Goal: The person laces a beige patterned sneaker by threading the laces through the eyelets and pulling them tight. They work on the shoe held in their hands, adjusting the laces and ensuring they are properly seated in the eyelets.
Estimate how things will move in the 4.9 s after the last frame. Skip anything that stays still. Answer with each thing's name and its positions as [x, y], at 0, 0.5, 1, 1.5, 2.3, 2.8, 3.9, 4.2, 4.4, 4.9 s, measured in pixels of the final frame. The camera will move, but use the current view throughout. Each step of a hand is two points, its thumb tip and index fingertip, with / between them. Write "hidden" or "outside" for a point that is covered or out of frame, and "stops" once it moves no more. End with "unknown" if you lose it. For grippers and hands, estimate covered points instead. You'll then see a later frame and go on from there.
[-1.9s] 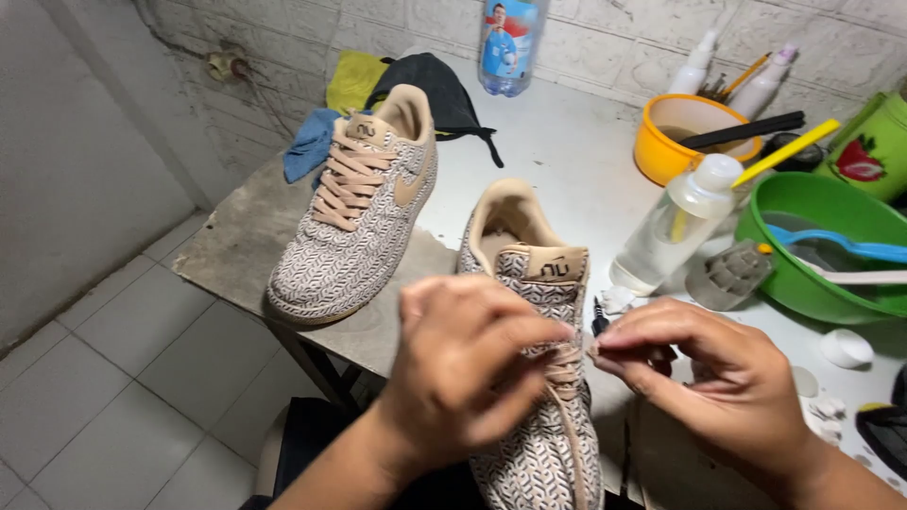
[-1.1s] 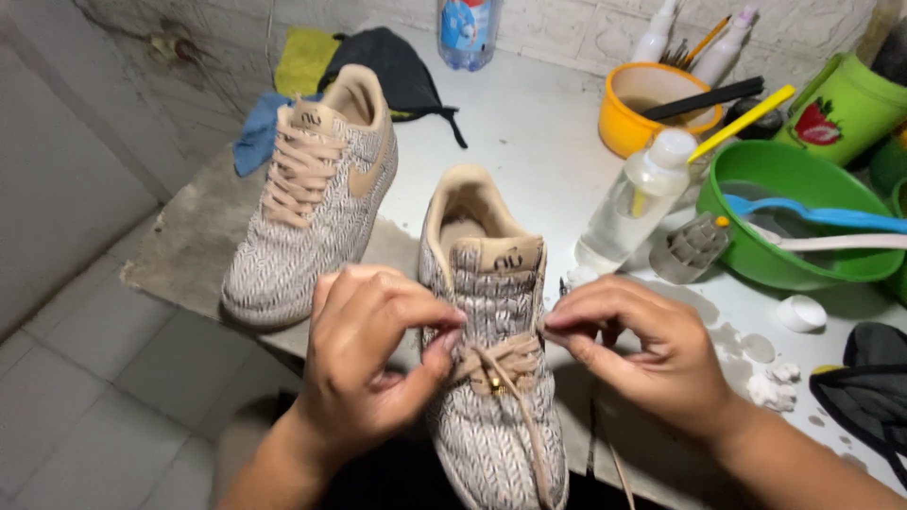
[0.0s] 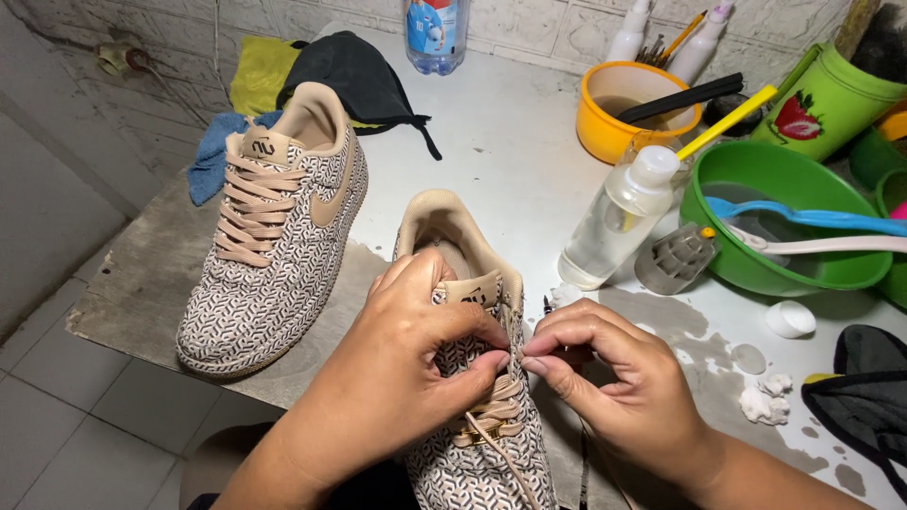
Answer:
beige shoelace: [492, 408] [496, 403] [497, 400] [497, 403] [497, 403] [506, 408] [538, 367] [505, 410] stops
small black screwdriver: [547, 306] [547, 306] [547, 306] [547, 306] [547, 306] [547, 306] [584, 308] [565, 355] stops
left hand: [503, 359]/[503, 345] [503, 356]/[507, 344] [507, 358]/[504, 343] [506, 357]/[503, 342] [503, 358]/[501, 345] [508, 357]/[504, 348] [514, 365]/[495, 363] stops
right hand: [534, 361]/[532, 353] [532, 359]/[528, 351] [532, 370]/[531, 359] [533, 368]/[536, 361] [535, 379]/[527, 361] [532, 367]/[528, 361] [592, 321]/[574, 303] [551, 365]/[530, 347] [549, 365]/[535, 354] [544, 362]/[533, 355]

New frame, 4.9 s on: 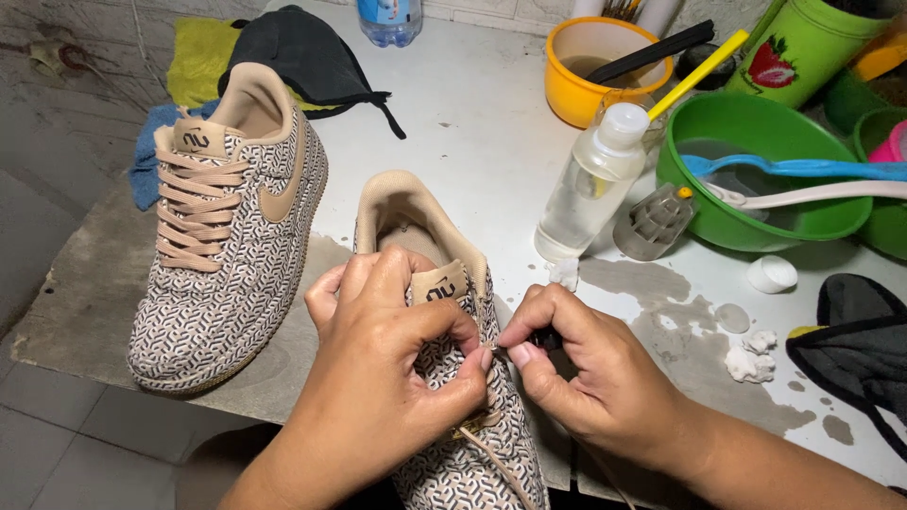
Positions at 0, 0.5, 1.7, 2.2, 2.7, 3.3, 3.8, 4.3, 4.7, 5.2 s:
beige shoelace: [482, 404] [478, 394] [478, 392] [503, 349] [489, 399] [487, 406] [485, 408] [478, 393] [466, 391] [478, 392]
small black screwdriver: [543, 339] [536, 357] hidden [542, 291] [517, 300] [531, 333] [550, 349] [532, 347] [537, 345] [543, 342]
left hand: [482, 361]/[470, 356] [468, 354]/[472, 345] [469, 358]/[472, 348] [484, 363]/[470, 349] [491, 359]/[474, 350] [484, 357]/[473, 352] [482, 352]/[469, 353] [463, 355]/[467, 351] [458, 355]/[457, 351] [470, 358]/[473, 343]
right hand: [520, 349]/[509, 342] [512, 363]/[503, 351] [503, 363]/[500, 353] [561, 313]/[520, 324] [505, 344]/[503, 336] [514, 367]/[498, 343] [524, 356]/[518, 343] [505, 360]/[506, 351] [493, 364]/[511, 369] [515, 353]/[510, 345]

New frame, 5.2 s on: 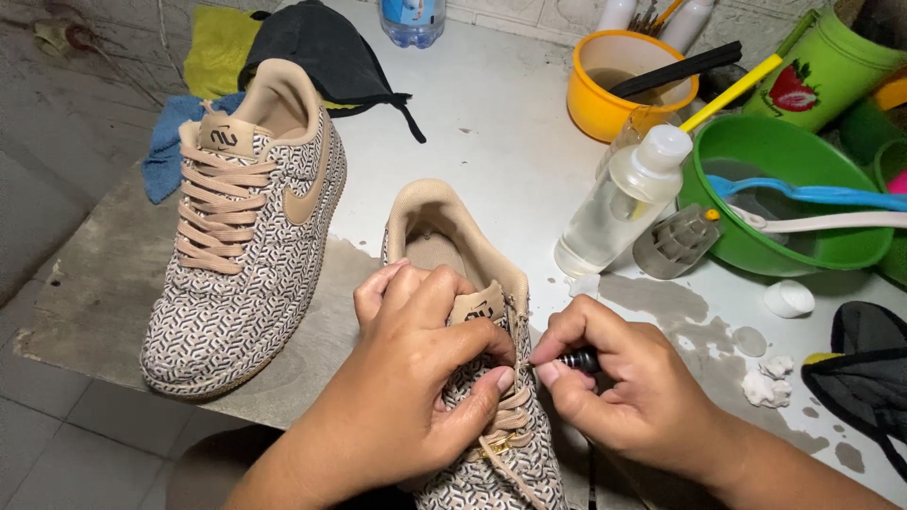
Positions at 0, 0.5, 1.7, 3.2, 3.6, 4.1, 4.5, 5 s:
beige patterned sneaker: [482, 361] [478, 359] [482, 362] [477, 389] [477, 387] [486, 408] [479, 404] [486, 410]
beige shoelace: [510, 411] [502, 417] [507, 414] [509, 421] [523, 431] [520, 417] [507, 418] [512, 409]
small black screwdriver: [575, 361] [553, 369] [577, 362] [568, 374] [619, 339] [558, 349] hidden hidden
left hand: [504, 376]/[507, 361] [505, 372]/[503, 365] [512, 373]/[512, 361] [506, 380]/[502, 357] [515, 379]/[506, 369] [514, 370]/[496, 352] [520, 363]/[510, 358] [517, 362]/[517, 359]
right hand: [546, 371]/[542, 363] [532, 382]/[528, 371] [550, 372]/[545, 364] [548, 381]/[544, 367] [600, 346]/[594, 328] [584, 345]/[576, 320] [560, 418]/[566, 418] [558, 379]/[541, 376]

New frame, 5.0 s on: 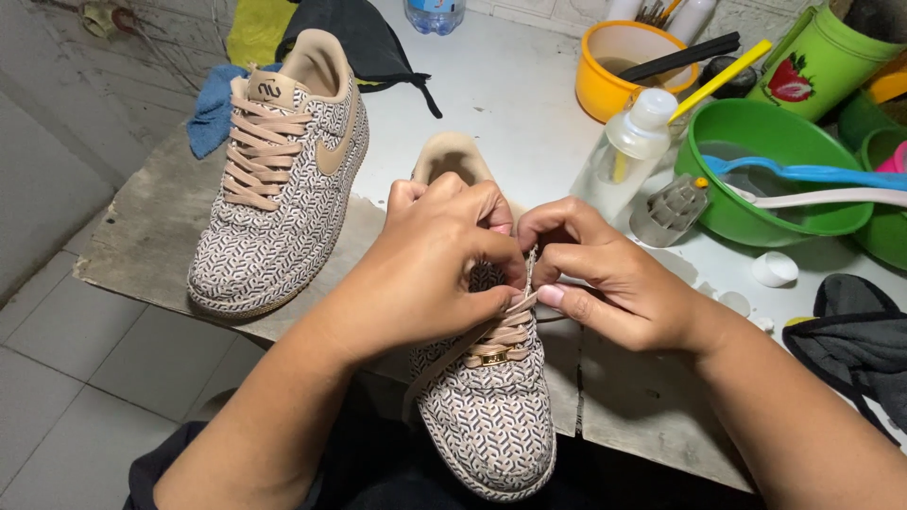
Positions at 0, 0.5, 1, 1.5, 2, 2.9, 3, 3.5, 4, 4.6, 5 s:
beige patterned sneaker: [485, 326] [483, 319] [479, 325] [484, 314] [485, 312] [486, 319] [484, 319] [478, 316] [476, 315] [467, 310] [463, 311]
beige shoelace: [507, 326] [522, 315] [515, 319] [512, 318] [501, 313] [506, 321] [502, 318] [484, 322] [495, 325] [474, 322] [486, 333]
left hand: [514, 289]/[514, 287] [523, 285]/[511, 285] [516, 285]/[509, 286] [498, 293]/[479, 273] [477, 277]/[464, 298] [494, 300]/[472, 289] [474, 317]/[458, 330] [493, 271]/[468, 252] [480, 304]/[454, 292] [409, 265]/[379, 279] [483, 310]/[487, 293]
right hand: [547, 292]/[534, 299] [551, 287]/[547, 299] [550, 291]/[546, 302] [557, 293]/[549, 305] [557, 293]/[550, 307] [558, 304]/[557, 321] [558, 301]/[555, 316] [560, 329]/[564, 331] [561, 340]/[574, 342] [542, 350]/[550, 333] [542, 361]/[551, 353]

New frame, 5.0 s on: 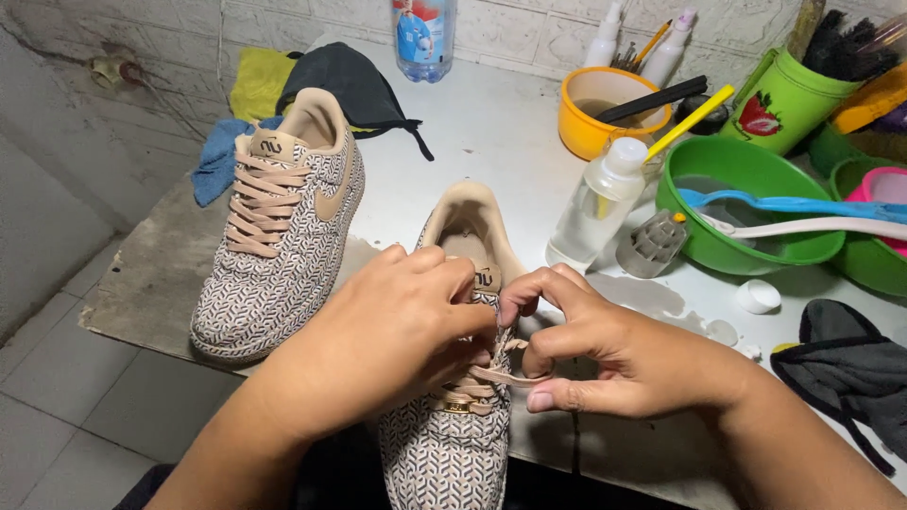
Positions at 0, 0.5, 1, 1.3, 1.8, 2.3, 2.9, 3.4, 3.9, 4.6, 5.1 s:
beige patterned sneaker: [456, 354] [454, 351] [451, 349] [476, 352] [482, 354] [485, 355] [501, 365] [481, 347] stops
beige shoelace: [479, 375] [464, 368] [453, 362] [483, 361] [491, 368] [491, 370] [500, 384] [495, 383] [509, 374] stops
left hand: [475, 352]/[479, 335] [434, 321]/[415, 324] [353, 303]/[343, 325] [360, 218]/[359, 265] [484, 403]/[433, 379] [443, 391]/[431, 377] outside/[150, 497] [367, 487]/[399, 393] [418, 352]/[401, 388] [399, 324]/[437, 368] [445, 357]/[455, 351]
right hand: [532, 403]/[541, 393] [527, 396]/[529, 384] [514, 355]/[506, 337] [524, 339]/[504, 334] [529, 340]/[505, 315] [528, 342]/[507, 321] [538, 344]/[522, 322] [481, 345]/[448, 320] [402, 447]/[443, 437] outside/[452, 504] [591, 320]/[565, 305]

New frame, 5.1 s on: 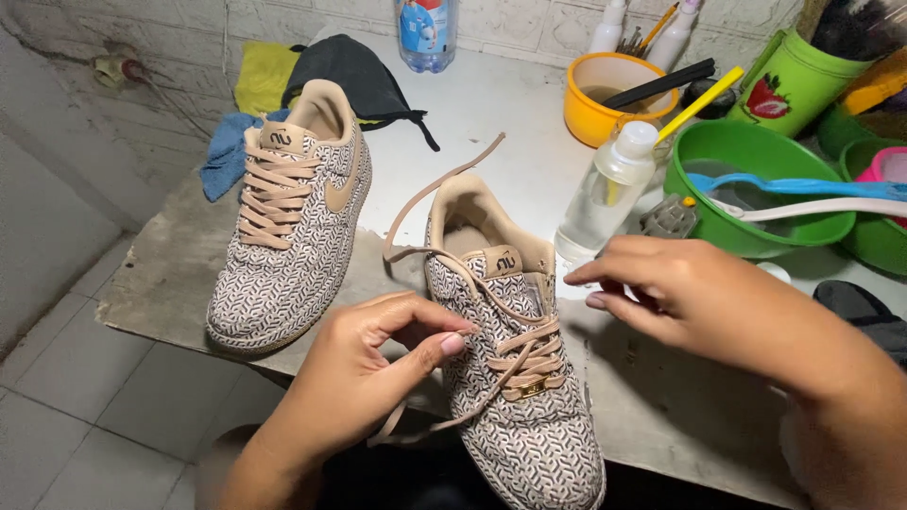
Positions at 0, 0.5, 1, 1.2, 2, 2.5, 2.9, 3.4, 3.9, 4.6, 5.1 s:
beige patterned sneaker: [510, 343] [510, 343] [511, 342] [513, 342] [486, 311] [493, 300] [482, 313] [461, 307] [471, 303] [484, 316] [476, 312]
beige shoelace: [520, 357] [522, 355] [520, 356] [522, 356] [511, 348] [521, 344] [508, 361] [501, 354] [508, 346] [527, 340] [504, 351]
small black screwdriver: hidden hidden [617, 268] [597, 269] [543, 315] [540, 308] [531, 314] [521, 321] [525, 306] [570, 295] [527, 297]
left hand: [458, 341]/[467, 335] [475, 361]/[461, 372] [478, 354]/[458, 343] [478, 351]/[456, 342] [509, 364]/[493, 368] [506, 349]/[505, 333] [484, 353]/[463, 321] [475, 374]/[449, 336] [486, 348]/[471, 312] [487, 331]/[486, 326] [499, 345]/[489, 323]
right hand: [601, 303]/[575, 289] [524, 307]/[507, 262] [599, 272]/[583, 267] [562, 283]/[578, 274] [541, 375]/[530, 353] [536, 358]/[526, 349] [517, 358]/[512, 347] [515, 368]/[509, 362] [517, 354]/[515, 347] [551, 334]/[557, 332] [514, 344]/[518, 345]

